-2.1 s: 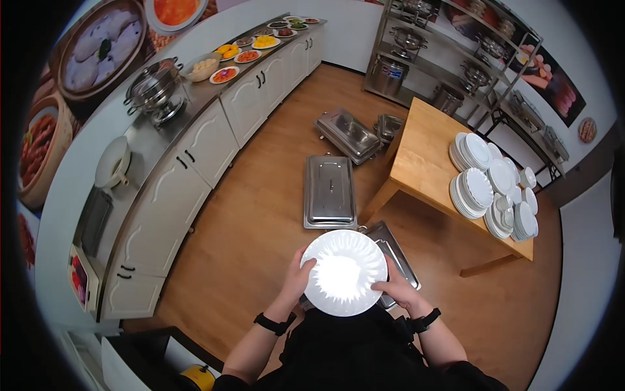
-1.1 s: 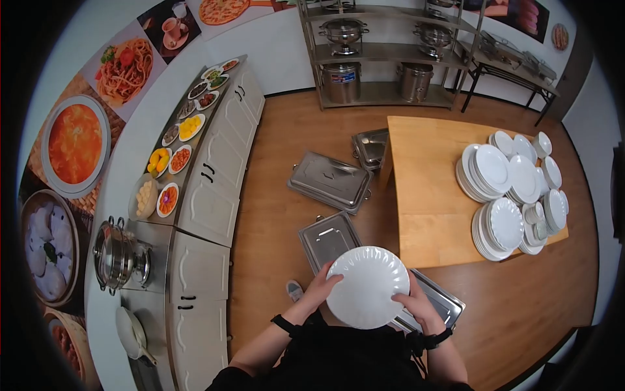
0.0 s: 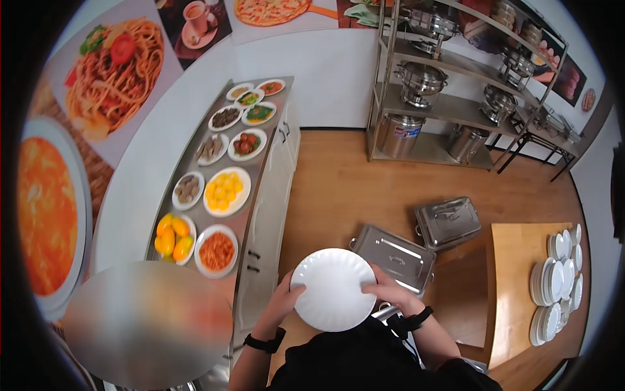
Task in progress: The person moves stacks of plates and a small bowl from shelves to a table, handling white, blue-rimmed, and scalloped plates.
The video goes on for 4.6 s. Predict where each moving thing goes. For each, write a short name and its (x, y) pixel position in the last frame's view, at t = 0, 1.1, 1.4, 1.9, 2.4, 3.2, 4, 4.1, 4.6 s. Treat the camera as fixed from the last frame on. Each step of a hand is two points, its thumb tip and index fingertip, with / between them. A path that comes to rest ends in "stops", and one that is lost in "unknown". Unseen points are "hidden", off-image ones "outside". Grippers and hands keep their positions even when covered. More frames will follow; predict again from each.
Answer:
stack of white scalloped plates: (333, 289) (393, 125) (440, 122) (487, 135) (516, 156) (561, 196) (564, 244) (563, 248) (562, 249)
left hand: (305, 287)/(303, 270) (386, 107)/(391, 110) (434, 107)/(439, 110) (488, 125)/(493, 130) (519, 147)/(523, 155) (565, 192)/(562, 198) (568, 239)/(568, 246) stops
right hand: (365, 289)/(360, 265) (404, 132)/(414, 139) (448, 127)/(458, 136) (489, 141)/(498, 153) (516, 161)/(521, 173) (561, 193)/(562, 206) (562, 242)/(561, 254) (562, 245)/(560, 257) (561, 249)/(558, 259)

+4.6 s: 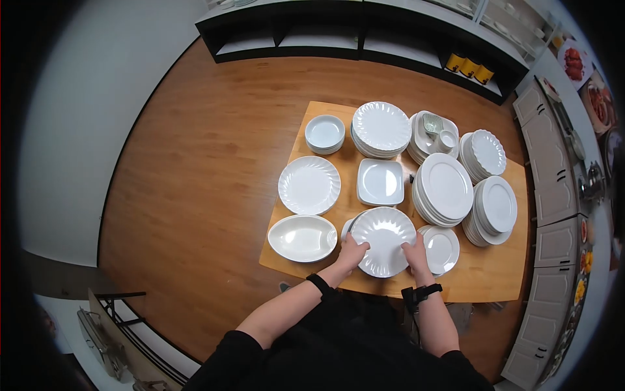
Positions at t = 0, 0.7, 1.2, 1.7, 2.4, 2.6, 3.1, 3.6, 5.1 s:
left hand: (366, 245)/(353, 235) (192, 235)/(198, 223) (171, 189)/(174, 187) unknown
right hand: (404, 245)/(411, 230) (289, 207)/(297, 184) (222, 145)/(231, 131) unknown

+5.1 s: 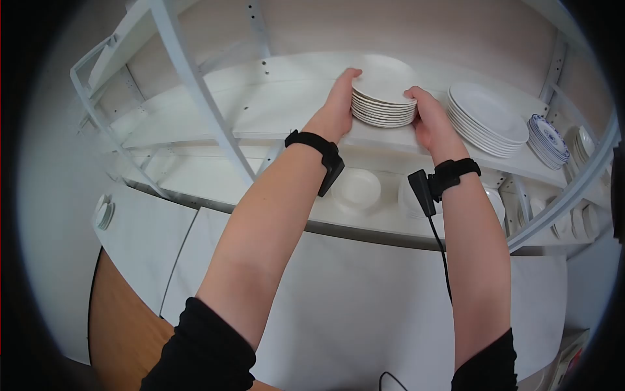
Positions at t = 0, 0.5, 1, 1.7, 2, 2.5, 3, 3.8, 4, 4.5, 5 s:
stack of white oval plates: (384, 88) (356, 115) outside hidden hidden hidden hidden hidden hidden hidden hidden
left hand: (356, 69)/(362, 83) (327, 117)/(334, 116) outside unknown
right hand: (408, 84)/(401, 90) (379, 129)/(374, 112) outside/(231, 389) unknown

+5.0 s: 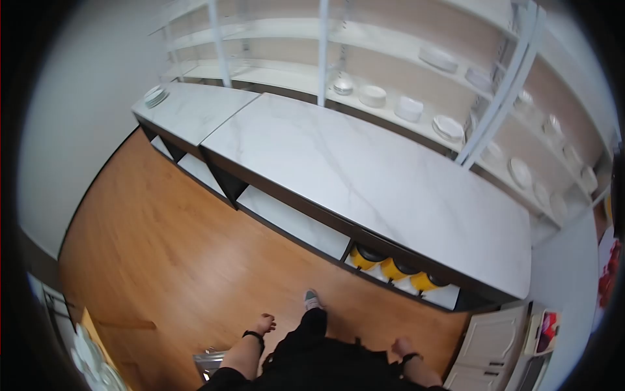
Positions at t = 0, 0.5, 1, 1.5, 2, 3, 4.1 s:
stack of plain white round plates: (438, 59) (438, 59) (438, 59) (438, 59) (438, 59) (409, 103) outside
left hand: (271, 316)/(274, 317) (299, 264)/(300, 266) (347, 202)/(350, 202) (371, 125)/(374, 123) (416, 51)/(412, 48) (392, 89)/(388, 90) outside
right hand: (395, 335)/(394, 335) (409, 271)/(408, 268) (414, 228)/(413, 225) (429, 140)/(429, 138) (457, 66)/(460, 66) (427, 108)/(431, 99) outside

